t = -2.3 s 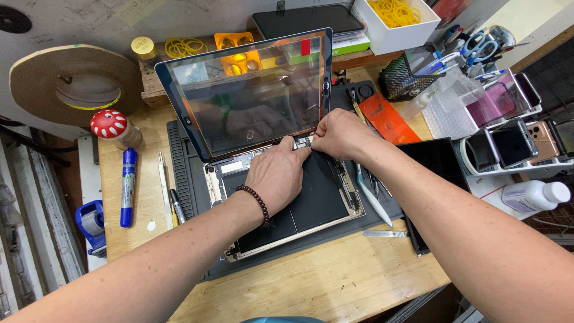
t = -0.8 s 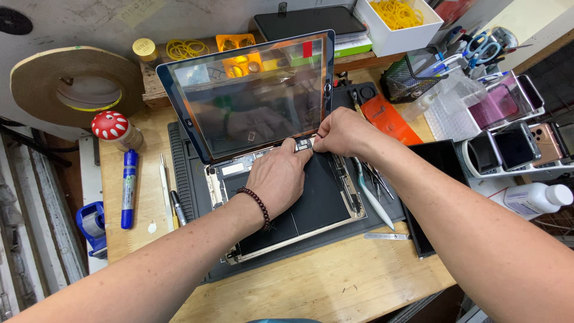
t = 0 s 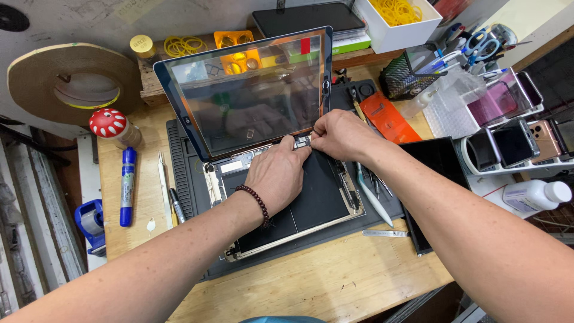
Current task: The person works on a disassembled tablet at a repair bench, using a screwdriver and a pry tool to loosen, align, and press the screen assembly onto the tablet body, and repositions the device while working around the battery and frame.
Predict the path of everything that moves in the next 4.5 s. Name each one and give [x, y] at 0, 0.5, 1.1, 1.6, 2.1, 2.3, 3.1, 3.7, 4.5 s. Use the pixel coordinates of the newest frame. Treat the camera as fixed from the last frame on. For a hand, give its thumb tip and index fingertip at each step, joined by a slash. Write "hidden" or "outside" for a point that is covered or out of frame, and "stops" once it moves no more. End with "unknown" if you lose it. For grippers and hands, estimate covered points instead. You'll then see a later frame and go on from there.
left hand: [298, 166]/[306, 153] [298, 167]/[306, 155] [297, 168]/[304, 156] [296, 165]/[297, 157] [296, 165]/[296, 156] [297, 165]/[295, 158] [297, 163]/[296, 149] [298, 160]/[296, 144] [303, 150]/[308, 137]
right hand: [312, 143]/[319, 142] [312, 142]/[318, 143] [312, 141]/[319, 144] [312, 143]/[319, 144] [325, 149]/[330, 129] [329, 144]/[330, 136] [377, 164]/[378, 161] [344, 150]/[345, 144] [322, 142]/[328, 143]

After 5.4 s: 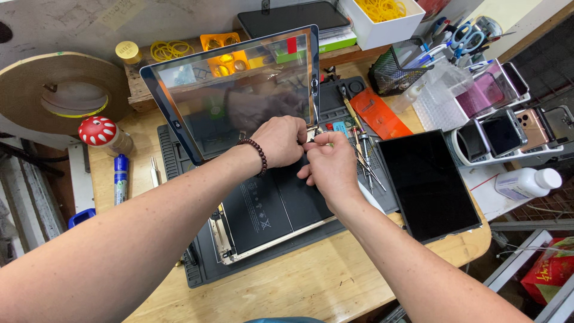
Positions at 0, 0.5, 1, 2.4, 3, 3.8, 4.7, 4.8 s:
left hand: [300, 148]/[302, 143] [294, 149]/[297, 144] [290, 156]/[296, 150] stops
right hand: [311, 150]/[316, 140] [352, 154]/[360, 146] [351, 162]/[359, 157] [315, 165]/[315, 152] [315, 164]/[314, 151] [317, 165]/[316, 149] [317, 162]/[313, 144] [317, 162]/[313, 144]

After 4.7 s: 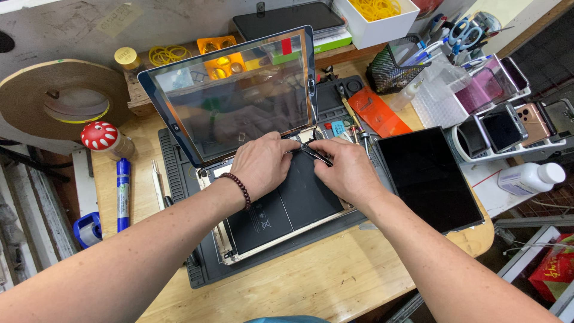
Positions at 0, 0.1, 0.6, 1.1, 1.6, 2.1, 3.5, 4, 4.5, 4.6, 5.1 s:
black tweezer-like pry tool: [317, 155] [317, 155] [317, 155] [336, 156] [343, 163] [341, 163] [336, 167] hidden hidden hidden hidden
left hand: [287, 156]/[296, 147] [287, 156]/[296, 147] [287, 156]/[296, 148] [289, 156]/[294, 141] [289, 155]/[298, 146] [289, 155]/[298, 146] [291, 159]/[296, 149] [289, 164]/[288, 155] stops
right hand: [316, 162]/[312, 144] [316, 162]/[312, 144] [316, 162]/[311, 145] [331, 161]/[330, 143] [338, 167]/[340, 148] [336, 168]/[337, 149] [333, 171]/[334, 153] [316, 163]/[312, 150] stops

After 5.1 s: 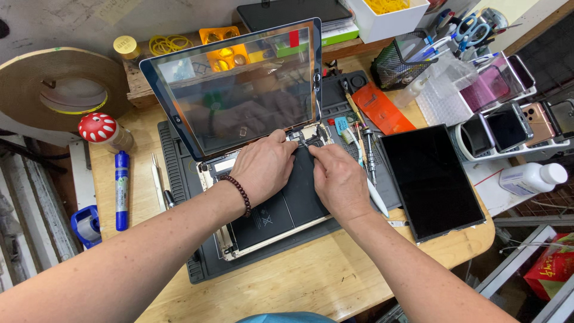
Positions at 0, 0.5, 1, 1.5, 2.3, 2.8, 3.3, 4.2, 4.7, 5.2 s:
black tweezer-like pry tool: hidden [362, 163] [360, 165] [351, 151] hidden hidden hidden hidden hidden hidden
copper precision screwdriver: [361, 144] hidden hidden hidden hidden hidden hidden [358, 132] [370, 130] [355, 124]
left hand: [291, 160]/[290, 152] [297, 161]/[300, 147] [296, 162]/[300, 143] [203, 184]/[206, 189] [215, 177]/[218, 176] [229, 160]/[222, 170] [238, 159]/[224, 165] [244, 158]/[235, 167] stops
right hand: [317, 161]/[312, 148] [357, 165]/[360, 150] [356, 172]/[362, 158] [351, 161]/[354, 146] [349, 172]/[346, 160] [341, 170]/[338, 167] [366, 155]/[369, 150] [359, 144]/[368, 141] [368, 132]/[377, 129] [350, 125]/[352, 120]

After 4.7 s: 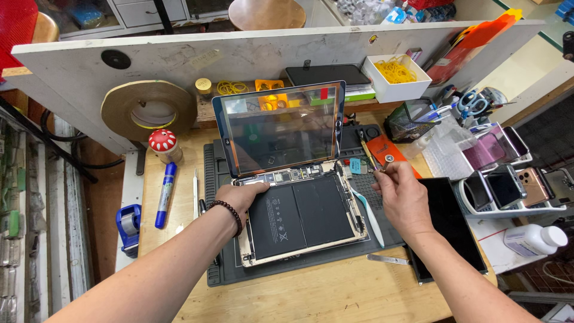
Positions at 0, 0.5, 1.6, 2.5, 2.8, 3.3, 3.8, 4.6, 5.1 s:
copper precision screwdriver: [380, 174] [368, 166] [286, 165] [273, 172] [273, 172] [315, 155] [372, 199] [372, 199] hidden
wooden-handled small brush: [367, 151] [367, 151] [367, 151] [367, 151] [367, 151] [367, 151] [365, 150] [401, 150] [369, 178]
left hand: [267, 184]/[260, 191] [266, 184]/[258, 191] [272, 186]/[262, 190] [272, 185]/[262, 190] [272, 184]/[260, 189] [271, 184]/[263, 188] [265, 183]/[258, 188] [261, 182]/[254, 193] [219, 127]/[193, 112]
right hand: [379, 175]/[386, 173] [363, 166]/[365, 162] [283, 172]/[287, 144] [273, 180]/[266, 158] [264, 179]/[263, 156] [311, 168]/[316, 162] [376, 164]/[380, 160] [412, 144]/[412, 147] [376, 191]/[378, 183]

